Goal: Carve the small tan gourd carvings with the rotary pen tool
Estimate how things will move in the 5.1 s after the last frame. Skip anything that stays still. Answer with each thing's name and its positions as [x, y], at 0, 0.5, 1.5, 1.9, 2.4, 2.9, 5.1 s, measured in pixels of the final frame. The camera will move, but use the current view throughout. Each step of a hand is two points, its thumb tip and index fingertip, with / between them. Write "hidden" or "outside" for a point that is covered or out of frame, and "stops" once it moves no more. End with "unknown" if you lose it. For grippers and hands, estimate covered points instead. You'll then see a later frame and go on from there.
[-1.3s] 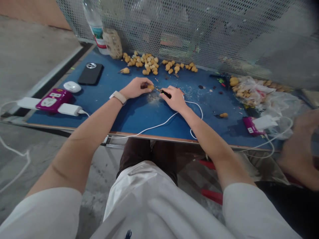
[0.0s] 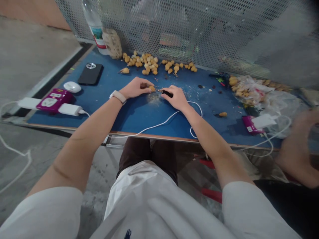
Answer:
small tan gourd: [152, 88] [152, 88] [151, 87] [150, 86] [150, 87] [148, 83] [147, 82]
left hand: [154, 92]/[153, 88] [154, 92]/[152, 88] [154, 90]/[152, 87] [154, 90]/[152, 87] [154, 89]/[151, 87] [152, 85]/[149, 84] [152, 84]/[147, 83]
right hand: [157, 93]/[158, 92] [158, 94]/[158, 92] [157, 98]/[158, 96] stops

